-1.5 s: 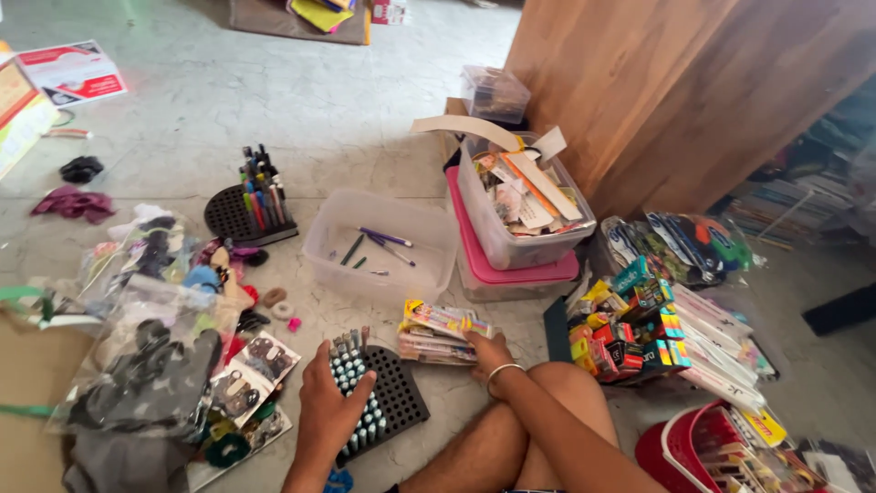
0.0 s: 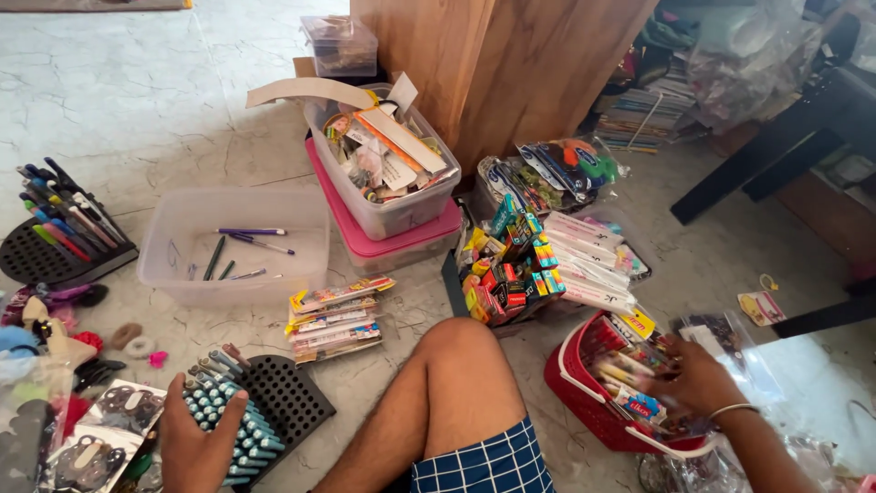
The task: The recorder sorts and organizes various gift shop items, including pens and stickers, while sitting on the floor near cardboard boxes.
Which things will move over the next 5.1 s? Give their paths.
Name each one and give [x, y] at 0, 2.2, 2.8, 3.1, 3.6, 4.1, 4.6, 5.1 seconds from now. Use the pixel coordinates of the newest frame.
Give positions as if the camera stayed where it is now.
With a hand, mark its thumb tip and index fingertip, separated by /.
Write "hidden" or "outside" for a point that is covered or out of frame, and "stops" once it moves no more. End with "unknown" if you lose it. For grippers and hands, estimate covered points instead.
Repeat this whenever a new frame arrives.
black pen stand with teal pens: [260, 415] [253, 423] [252, 426] [251, 423] [256, 417] [243, 423] [247, 420] [255, 419]
bunch of colourful pen packs: [632, 363] hidden [314, 326] [323, 323] stops
bunch of pastel pen packs: hidden [614, 377] [614, 377] [614, 377] [616, 359] [624, 377] [783, 305] [753, 329]

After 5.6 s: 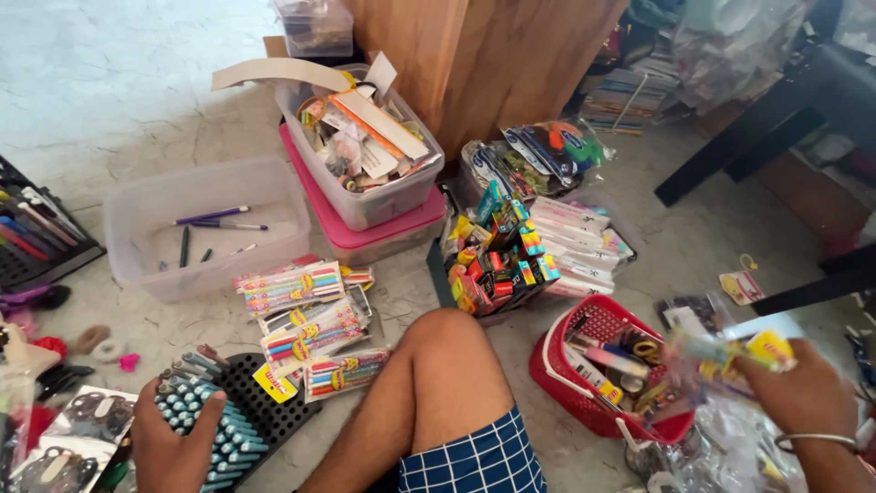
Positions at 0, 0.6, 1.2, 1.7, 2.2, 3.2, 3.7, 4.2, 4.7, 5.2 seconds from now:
bunch of pastel pen packs: [725, 362] [311, 350] [295, 368] [350, 347] [390, 375] stops
small pink and blue pen pack: hidden hidden hidden [367, 306] [395, 295] [345, 324] [216, 229] stops
clear pen packet with yellow tag: hidden hidden hidden hidden hidden hidden hidden [381, 299] [372, 303] [331, 310]
left hand: [223, 395]/[164, 378] [224, 394]/[162, 377] [213, 400]/[148, 384] [217, 396]/[137, 381] [215, 389]/[158, 389] [329, 347]/[332, 353] [172, 254]/[181, 255] [235, 301]/[240, 304] [300, 323]/[296, 321] [322, 339]/[326, 335]
right hand: [737, 361]/[795, 348] [359, 328]/[375, 287] [319, 445]/[260, 392] [362, 332]/[371, 305] [398, 306]/[394, 286] [354, 305]/[342, 305] [347, 302]/[353, 300] [382, 329]/[375, 270] [378, 281]/[376, 276] [352, 298]/[346, 284]

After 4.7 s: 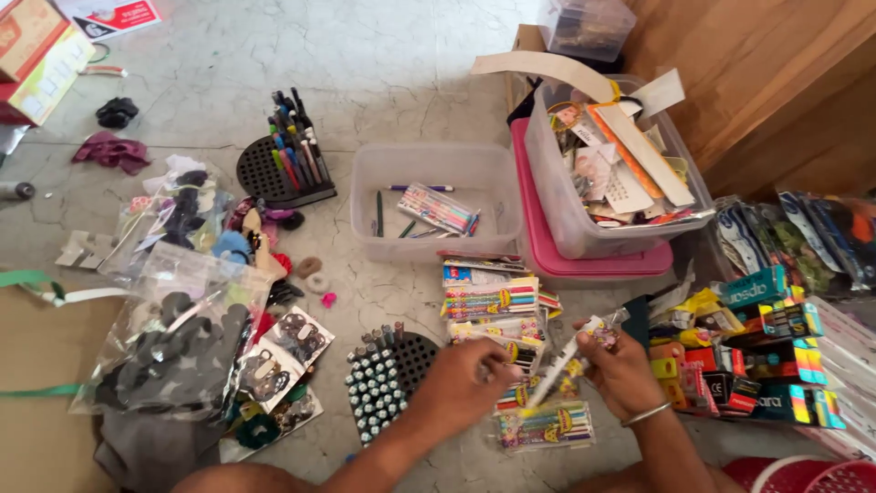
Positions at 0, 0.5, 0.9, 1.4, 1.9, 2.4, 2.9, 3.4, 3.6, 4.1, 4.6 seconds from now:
bunch of colourful pen packs: [493, 312] [493, 312] [493, 312] [493, 312] [512, 321] stops
clear pen packet with yellow tag: [564, 359] [532, 357] [533, 363] [412, 266] [369, 260] [421, 318] [457, 398] [421, 399] [437, 397] [451, 410] [449, 430]
pack of metallic glitter pens: hidden hidden hidden hidden [506, 362] [578, 382] [562, 391] [559, 366] [549, 377] stops
left hand: [516, 373]/[504, 362] [517, 389]/[517, 382] [528, 402]/[526, 390] [420, 302]/[421, 291] [383, 287]/[385, 283] [428, 332]/[441, 335] [448, 441]/[432, 429] [425, 424]/[408, 423] [439, 424]/[429, 418] [456, 442]/[453, 434] [441, 473]/[432, 461]
right hand: [582, 340]/[577, 329] [560, 355]/[554, 334] [554, 360]/[553, 347] [454, 399]/[434, 354] [518, 362]/[509, 345] [515, 397]/[481, 369] [570, 373]/[572, 352] [565, 397]/[579, 364] [545, 391]/[565, 382] [506, 368]/[505, 349] [475, 414]/[476, 388]

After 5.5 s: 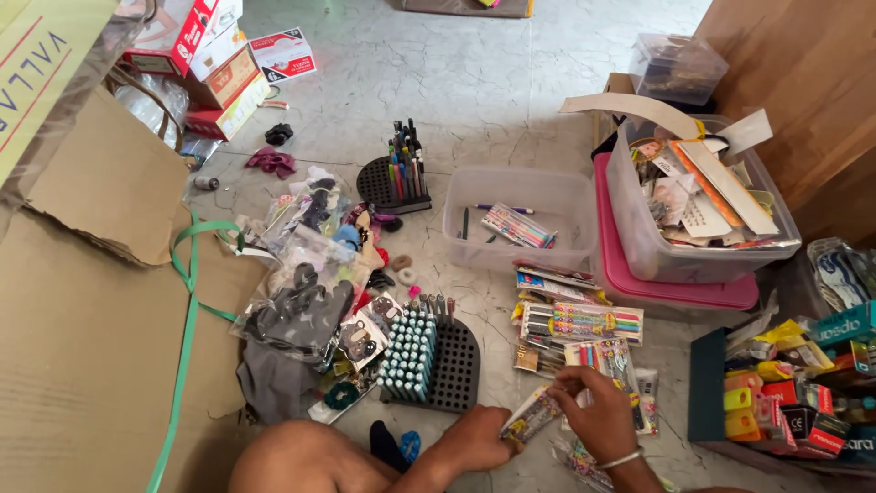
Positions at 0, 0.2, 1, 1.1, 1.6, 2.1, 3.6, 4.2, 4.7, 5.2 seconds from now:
clear pen packet with yellow tag: [531, 415] [532, 414] [521, 385] [521, 380] [483, 361] [527, 426] stops
black pen with white cap: hidden hidden hidden hidden [623, 370] [557, 373] [532, 370] [476, 310] [469, 320] [444, 321]
black pen with white cap: hidden hidden hidden hidden [622, 369] [557, 373] [537, 423] [504, 397] [491, 385] [478, 356]
black pen with white cap: hidden hidden hidden hidden [622, 369] [557, 373] [538, 433] [503, 403] [490, 391] [471, 361]
black pen with white cap: hidden hidden hidden hidden [622, 369] [557, 373] [538, 433] [503, 403] [490, 391] [470, 361]
left hand: [520, 451]/[507, 436] [524, 441]/[513, 423] [532, 373]/[528, 367] [526, 366]/[522, 360] [440, 324]/[438, 321] [568, 420]/[536, 372] [515, 448]/[517, 425] [501, 417]/[509, 403] [490, 396]/[499, 376] [484, 371]/[496, 378]
right hand: [550, 394]/[561, 376] [557, 391]/[568, 382] [560, 380]/[549, 377] [563, 378]/[550, 377] [670, 359]/[671, 380] [606, 366]/[594, 387] [538, 371]/[539, 361] [474, 314]/[475, 306] [466, 325]/[468, 316] [489, 352]/[483, 336]

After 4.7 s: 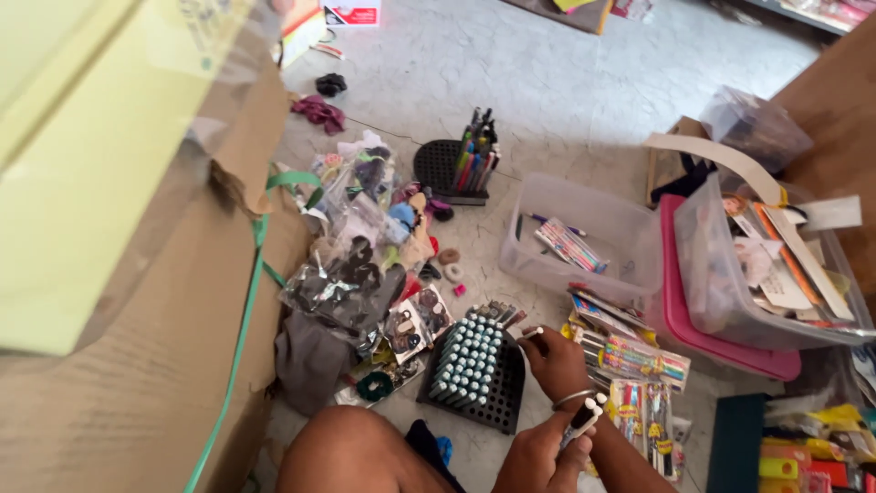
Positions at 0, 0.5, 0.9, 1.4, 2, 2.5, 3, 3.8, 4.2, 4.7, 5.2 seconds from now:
black pen with white cap: [580, 418] [544, 377] [541, 330] [518, 330] [520, 320] [520, 316] [521, 320] [514, 315] [530, 322] [519, 312] [521, 326]
black pen with white cap: [578, 423] [537, 381] [536, 392] [553, 402] stops
black pen with white cap: [578, 423] [536, 381] [532, 392] [548, 400] stops
left hand: [583, 431]/[585, 408] [553, 396]/[561, 404] [543, 410]/[546, 419] [563, 416]/[567, 424] [562, 414]/[568, 425] [562, 413]/[568, 425] [563, 416]/[567, 425] [565, 411]/[568, 423] [561, 411]/[565, 425] [568, 415]/[573, 429] [566, 410]/[571, 421]
right hand: [522, 339]/[525, 329] [558, 376]/[551, 358] [555, 332]/[562, 322] [518, 339]/[527, 325] [521, 324]/[526, 313] [522, 317]/[536, 314] [523, 325]/[533, 318] [516, 317]/[532, 318] [527, 316]/[548, 320] [519, 315]/[535, 319] [531, 334]/[542, 319]

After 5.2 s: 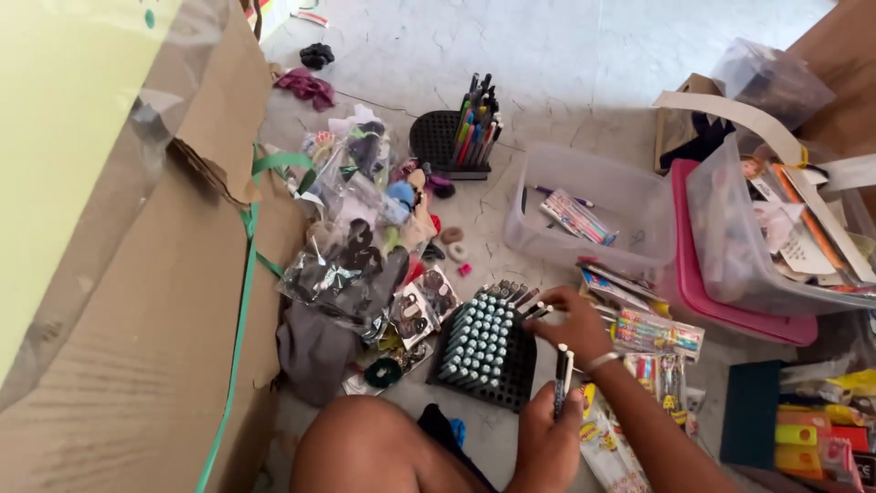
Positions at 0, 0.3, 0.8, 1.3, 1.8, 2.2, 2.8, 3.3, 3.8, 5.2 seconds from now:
black pen with white cap: [565, 379] [562, 368] [533, 304] [521, 303] [529, 299] [529, 296] [535, 297] [522, 295] hidden hidden
black pen with white cap: [560, 377] [556, 368] [534, 375] [544, 376] [547, 376] [548, 378] [551, 377] [546, 376] [551, 377] [542, 304]
left hand: [577, 393]/[583, 404] [573, 384]/[585, 397] [548, 384]/[567, 402] [556, 385]/[573, 406] [559, 387]/[575, 410] [559, 390]/[576, 412] [564, 388]/[579, 411] [559, 387]/[574, 412] [563, 389]/[578, 415] [573, 405]/[551, 393]
right hand: [539, 316]/[550, 300] [573, 353]/[558, 348] [535, 304]/[541, 290] [519, 309]/[525, 298] [520, 306]/[530, 296] [521, 301]/[536, 299] [527, 302]/[541, 304] [541, 272]/[534, 283] [537, 280]/[525, 298] [544, 307]/[548, 292]

